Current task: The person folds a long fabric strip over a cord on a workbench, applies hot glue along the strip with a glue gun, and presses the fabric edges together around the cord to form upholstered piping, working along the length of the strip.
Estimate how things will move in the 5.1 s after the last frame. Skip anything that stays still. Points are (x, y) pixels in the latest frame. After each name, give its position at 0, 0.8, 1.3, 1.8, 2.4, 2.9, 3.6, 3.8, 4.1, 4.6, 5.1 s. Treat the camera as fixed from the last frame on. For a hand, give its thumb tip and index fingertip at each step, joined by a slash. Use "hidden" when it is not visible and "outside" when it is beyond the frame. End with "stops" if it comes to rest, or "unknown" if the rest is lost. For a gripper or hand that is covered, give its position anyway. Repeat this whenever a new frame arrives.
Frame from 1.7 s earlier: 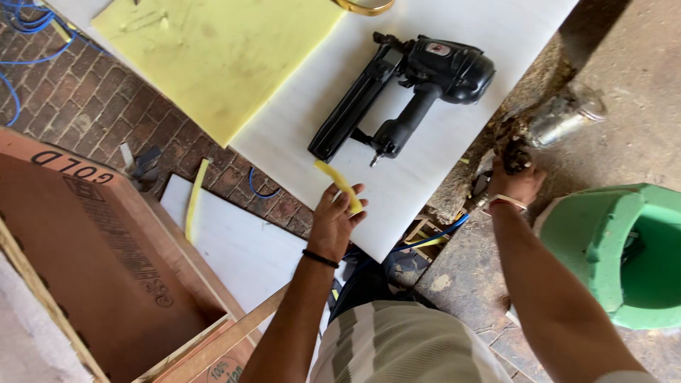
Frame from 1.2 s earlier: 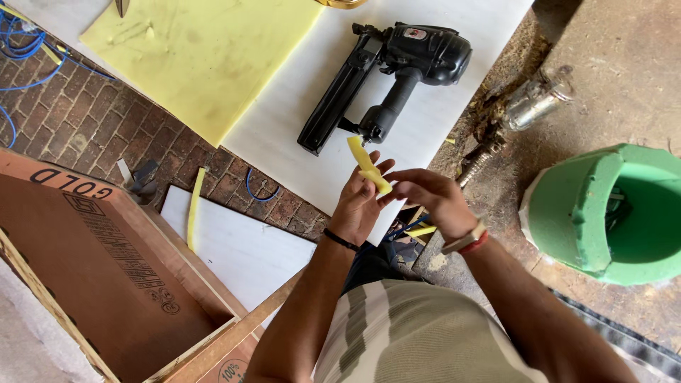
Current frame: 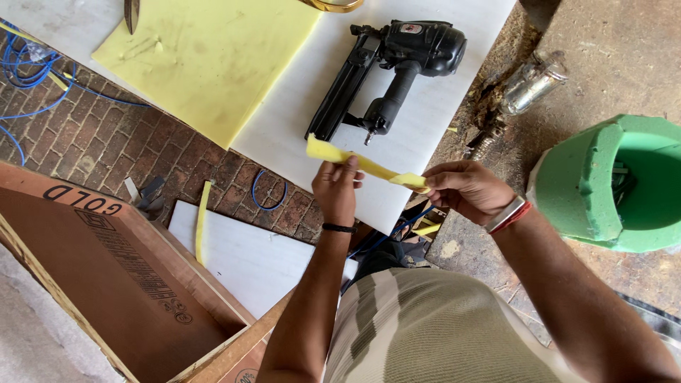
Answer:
short yellow foam strip with a folded end: (367, 166) (357, 144) (366, 149) (339, 163) (387, 155) (425, 140) (405, 120) (405, 120) (405, 120) (473, 163) outside
left hand: (350, 156)/(351, 156) (254, 188)/(295, 148) (355, 159)/(351, 148) (336, 173)/(334, 170) (387, 180)/(368, 172) (367, 193)/(358, 176) (359, 180)/(315, 164) (357, 202)/(317, 175) (349, 211)/(321, 182) (397, 203)/(397, 199) (584, 358)/(566, 351)
right hand: (432, 182)/(427, 178) (386, 160)/(386, 142) (398, 157)/(387, 146) (392, 188)/(397, 160) (392, 171)/(388, 175) (435, 136)/(435, 144) (425, 167)/(431, 161) (408, 166)/(418, 151) (383, 173)/(398, 144) (486, 196)/(503, 182) outside

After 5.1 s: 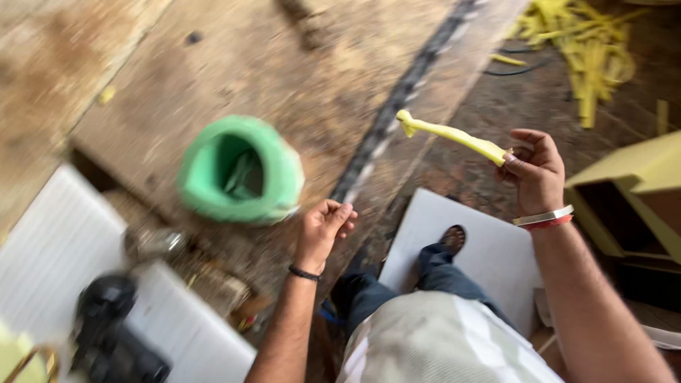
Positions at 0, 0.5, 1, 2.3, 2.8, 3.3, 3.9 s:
short yellow foam strip with a folded end: (452, 134) (615, 197) outside stops
left hand: (346, 208)/(346, 215) (538, 146)/(537, 145) (606, 16)/(595, 11) outside outside outside outside
right hand: (506, 156)/(515, 135) (622, 160)/(614, 152) outside outside outside outside outside

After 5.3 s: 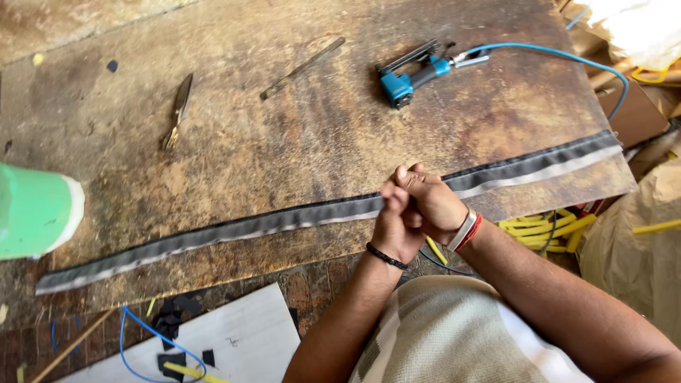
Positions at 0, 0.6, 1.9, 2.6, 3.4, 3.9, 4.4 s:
long grey and navy fabric strip: (325, 214) (325, 214) (514, 215) (532, 225) (524, 234) (500, 226) (477, 222)
left hand: (389, 193)/(416, 174) (487, 189)/(489, 184) (602, 188)/(606, 188) (616, 217)/(607, 216) (589, 246)/(577, 232) (552, 229)/(548, 228) (539, 204)/(535, 204)
right hand: (398, 173)/(389, 192) (562, 169)/(555, 170) (605, 223)/(607, 224) (649, 222)/(635, 209) outside/(678, 220) outside/(657, 198) (558, 210)/(549, 212)

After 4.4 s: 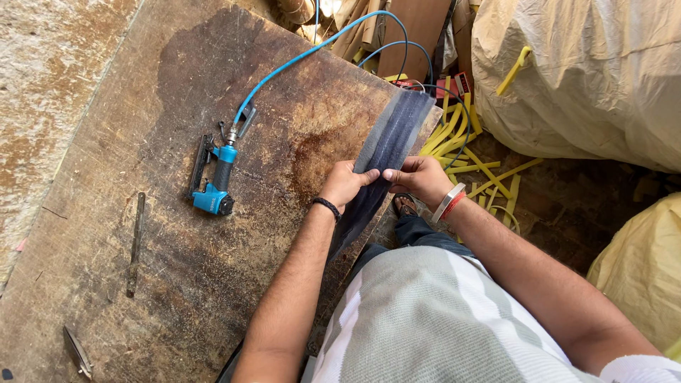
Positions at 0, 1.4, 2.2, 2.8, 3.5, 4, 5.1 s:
long grey and navy fabric strip: (364, 207) (362, 200) (376, 191) (369, 204) (356, 216) (346, 225) (273, 262)
left hand: (376, 172)/(377, 170) (379, 167)/(377, 164) (386, 174)/(379, 169) (384, 175)/(381, 172) (375, 195)/(373, 186) (364, 205)/(361, 199) (300, 211)/(300, 202)
right hand: (388, 172)/(387, 174) (395, 163)/(389, 162) (396, 150)/(390, 154) (385, 164)/(383, 161) (393, 140)/(388, 141) (394, 125)/(396, 131) (365, 169)/(342, 174)

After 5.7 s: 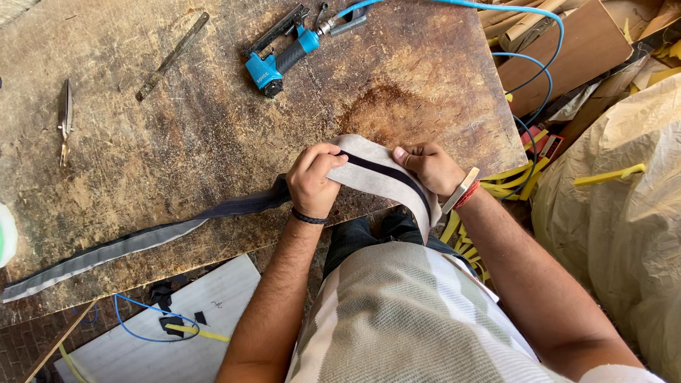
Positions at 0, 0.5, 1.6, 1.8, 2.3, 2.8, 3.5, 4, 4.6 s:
long grey and navy fabric strip: (279, 194) (269, 201) (276, 200) (278, 201) (353, 193) (347, 199) (338, 214) (335, 200) (345, 203)
left hand: (343, 158)/(339, 160) (331, 158)/(325, 160) (319, 159)/(333, 147) (329, 155)/(331, 141) (388, 170)/(386, 159) (389, 187)/(386, 177) (373, 207)/(371, 193) (372, 195)/(373, 185) (371, 199)/(364, 182)
right hand: (395, 151)/(394, 172) (399, 172)/(411, 183) (468, 195)/(458, 192) (500, 170)/(492, 169) (446, 181)/(426, 176) (417, 155)/(412, 150) (432, 141)/(434, 143) (394, 164)/(390, 161) (472, 119)/(461, 120)

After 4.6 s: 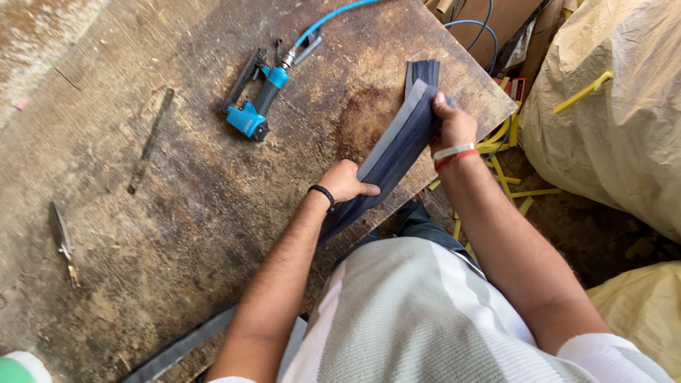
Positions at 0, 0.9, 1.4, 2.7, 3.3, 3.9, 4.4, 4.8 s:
long grey and navy fabric strip: (356, 207) (356, 200) (377, 179) (371, 176) (386, 149) (380, 147) (396, 130) (361, 125)
left hand: (377, 194)/(364, 182) (371, 186)/(365, 175) (379, 185)/(366, 175) (373, 192)/(367, 182) (369, 206)/(351, 196) (371, 194)/(357, 185) (374, 211)/(358, 200) (366, 194)/(356, 189)
right hand: (439, 87)/(430, 92) (369, 161)/(359, 161) (440, 74)/(431, 76) (377, 144)/(373, 146) (418, 66)/(410, 75) (397, 105)/(392, 106) (425, 68)/(418, 74) (358, 166)/(354, 168)

